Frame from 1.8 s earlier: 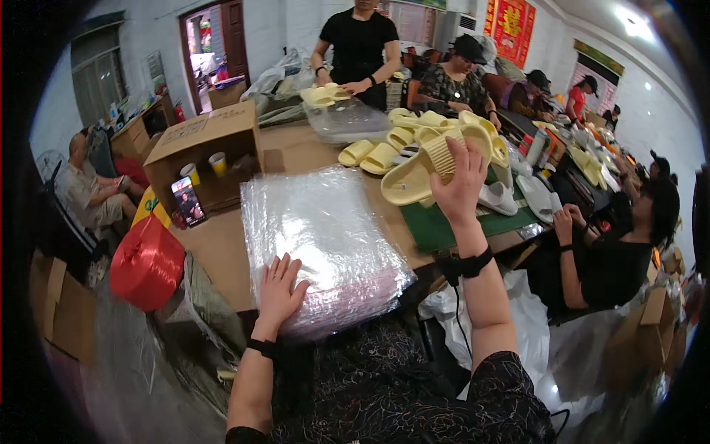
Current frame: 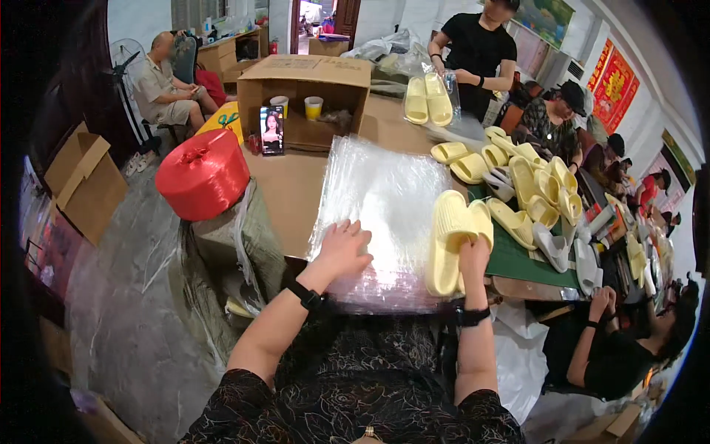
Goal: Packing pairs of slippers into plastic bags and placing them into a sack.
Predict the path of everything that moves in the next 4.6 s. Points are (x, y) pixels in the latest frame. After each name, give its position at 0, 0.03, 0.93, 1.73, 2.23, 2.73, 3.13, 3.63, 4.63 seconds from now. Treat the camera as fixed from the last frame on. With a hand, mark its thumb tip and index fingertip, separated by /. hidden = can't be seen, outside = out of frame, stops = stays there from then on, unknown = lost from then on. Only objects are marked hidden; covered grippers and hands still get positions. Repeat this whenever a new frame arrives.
pair of yellow slippers: (458, 240) (461, 244) (419, 297) (408, 269) (397, 252) (399, 223) (389, 228) (389, 233) (402, 223)
left hand: (370, 256)/(371, 232) (368, 256)/(372, 232) (399, 250)/(411, 239) (397, 255)/(412, 237) (398, 274)/(419, 261) (378, 258)/(397, 253) (367, 259)/(387, 251) (364, 266)/(382, 256) (330, 259)/(342, 245)
right hand: (463, 236)/(467, 238) (469, 241)/(472, 242) (428, 291)/(433, 283) (405, 272)/(410, 264) (395, 255)/(397, 244) (402, 215)/(407, 218) (382, 283)/(392, 229) (386, 290)/(395, 237) (403, 275)/(430, 245)

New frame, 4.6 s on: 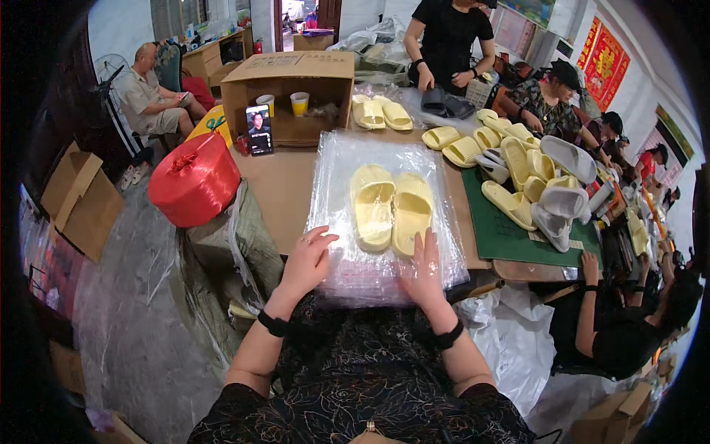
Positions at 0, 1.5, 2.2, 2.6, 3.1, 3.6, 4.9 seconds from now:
clear plastic bag: (383, 211) (386, 212) (386, 212) (387, 210) (386, 209) (385, 209) (389, 197)
left hand: (323, 255)/(334, 240) (327, 260)/(338, 256) (327, 250)/(328, 252) (336, 242)/(337, 226) (378, 265)/(382, 239) (367, 256)/(357, 229) (370, 244)/(370, 227)
right hand: (398, 265)/(423, 232) (462, 261)/(455, 260) (447, 256)/(444, 261) (438, 247)/(443, 254) (397, 258)/(406, 236) (396, 252)/(430, 230) (414, 234)/(429, 221)

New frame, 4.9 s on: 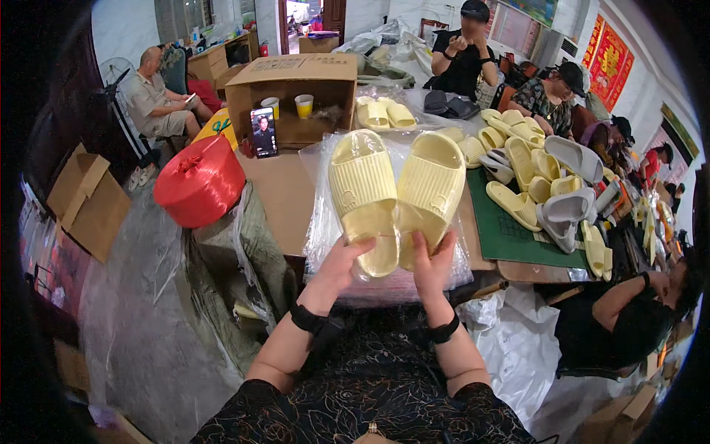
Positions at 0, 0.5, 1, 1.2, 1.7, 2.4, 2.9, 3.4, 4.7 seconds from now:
pair of yellow slippers: (396, 200) (298, 235) (222, 302) (249, 279) hidden hidden hidden hidden hidden
pair of yellow slippers: (514, 205) (514, 205) (514, 205) (514, 205) (514, 205) (514, 205) (512, 205) (481, 223) (437, 165)
clear plastic bag: (394, 198) (299, 235) (227, 305) (259, 282) hidden hidden hidden hidden hidden
left hand: (374, 244)/(375, 227) (280, 291)/(282, 256) (198, 316)/(201, 309) (233, 267)/(241, 269) (227, 291)/(229, 296) (371, 247)/(367, 222) (370, 249)/(364, 223) (372, 247)/(366, 222) (375, 246)/(367, 221)
right hand: (418, 234)/(433, 221) (402, 257)/(413, 228) (408, 253)/(422, 233) (415, 257)/(430, 237) (402, 256)/(417, 236) (406, 255)/(422, 237) (508, 211)/(510, 209) (467, 225)/(474, 225) (481, 155)/(485, 135)

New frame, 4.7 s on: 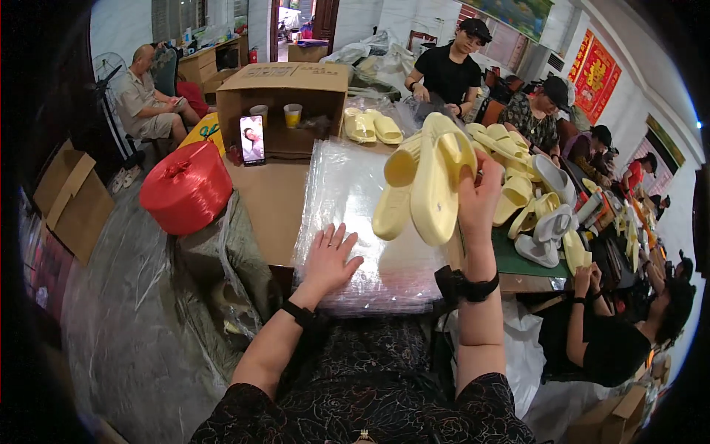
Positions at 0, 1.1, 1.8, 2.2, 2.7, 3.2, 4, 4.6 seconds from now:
pair of yellow slippers: (425, 180) (390, 226) stops
left hand: (361, 259)/(353, 233) (362, 257)/(350, 234) (366, 257)/(353, 233) (364, 263)/(353, 240) (373, 277)/(365, 257) (370, 270)/(362, 252) stops
right hand: (468, 171)/(472, 152) (422, 356)/(427, 363) (429, 375)/(441, 375) (469, 377)/(469, 383) (453, 375)/(446, 376) (460, 374)/(459, 375) (456, 375)/(462, 377) (453, 370)/(463, 371)

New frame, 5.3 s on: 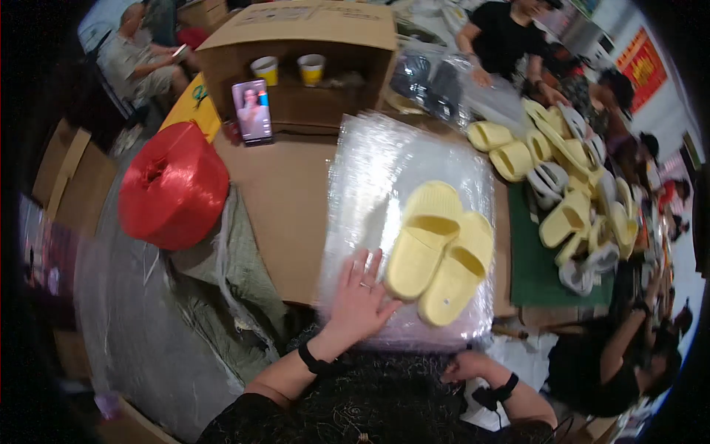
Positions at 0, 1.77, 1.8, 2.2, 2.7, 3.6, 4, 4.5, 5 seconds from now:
pair of yellow slippers: (440, 253) (501, 264) (501, 272) (519, 311) (485, 340) (424, 280) (413, 226) (415, 252) (415, 252)
clear plastic bag: (408, 228) (408, 228) (408, 228) (409, 236) (403, 239) (419, 259) (423, 249) (411, 245) (411, 258)
left hand: (397, 302)/(387, 269) (403, 281)/(391, 241) (405, 282)/(394, 241) (396, 302)/(398, 277) (392, 292)/(391, 284) (422, 331)/(445, 316) (402, 327)/(420, 316) (339, 319)/(359, 301) (330, 326)/(356, 311)
right hand: (443, 382)/(453, 375) (508, 264)/(501, 276) (510, 272)/(502, 282) (525, 316)/(514, 316) (492, 342)/(489, 337) (424, 281)/(432, 287) (409, 222)/(413, 223) (446, 359)/(444, 335) (471, 342)/(472, 327)

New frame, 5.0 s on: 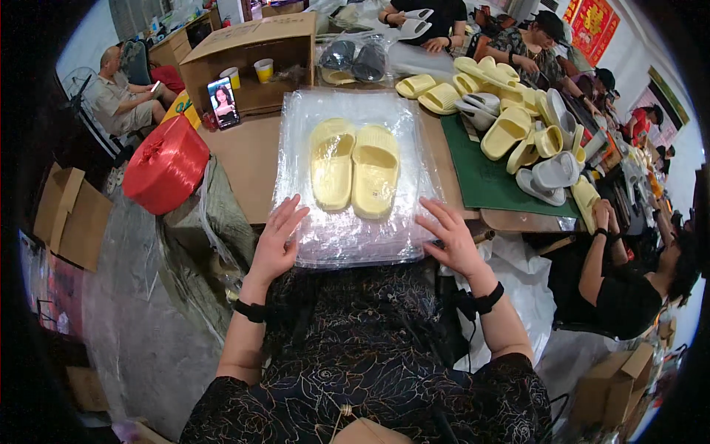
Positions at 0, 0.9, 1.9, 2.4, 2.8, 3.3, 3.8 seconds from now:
pair of yellow slippers: (355, 168) (355, 168) (357, 166) (355, 162) (357, 161) (357, 162) (365, 147)
clear plastic bag: (354, 175) (370, 184) (356, 157) (353, 153) (354, 153) (353, 153) (365, 144)
left hand: (290, 237)/(307, 213) (299, 239)/(301, 234) (308, 192)/(303, 186) (341, 195)/(335, 173) (332, 189)/(324, 167) (333, 191)/(315, 175) (342, 181)/(330, 162)
right hand: (431, 242)/(421, 218) (427, 242)/(428, 234) (428, 187)/(431, 187) (378, 197)/(380, 173) (376, 200)/(392, 169) (379, 194)/(395, 173) (396, 187)/(412, 165)

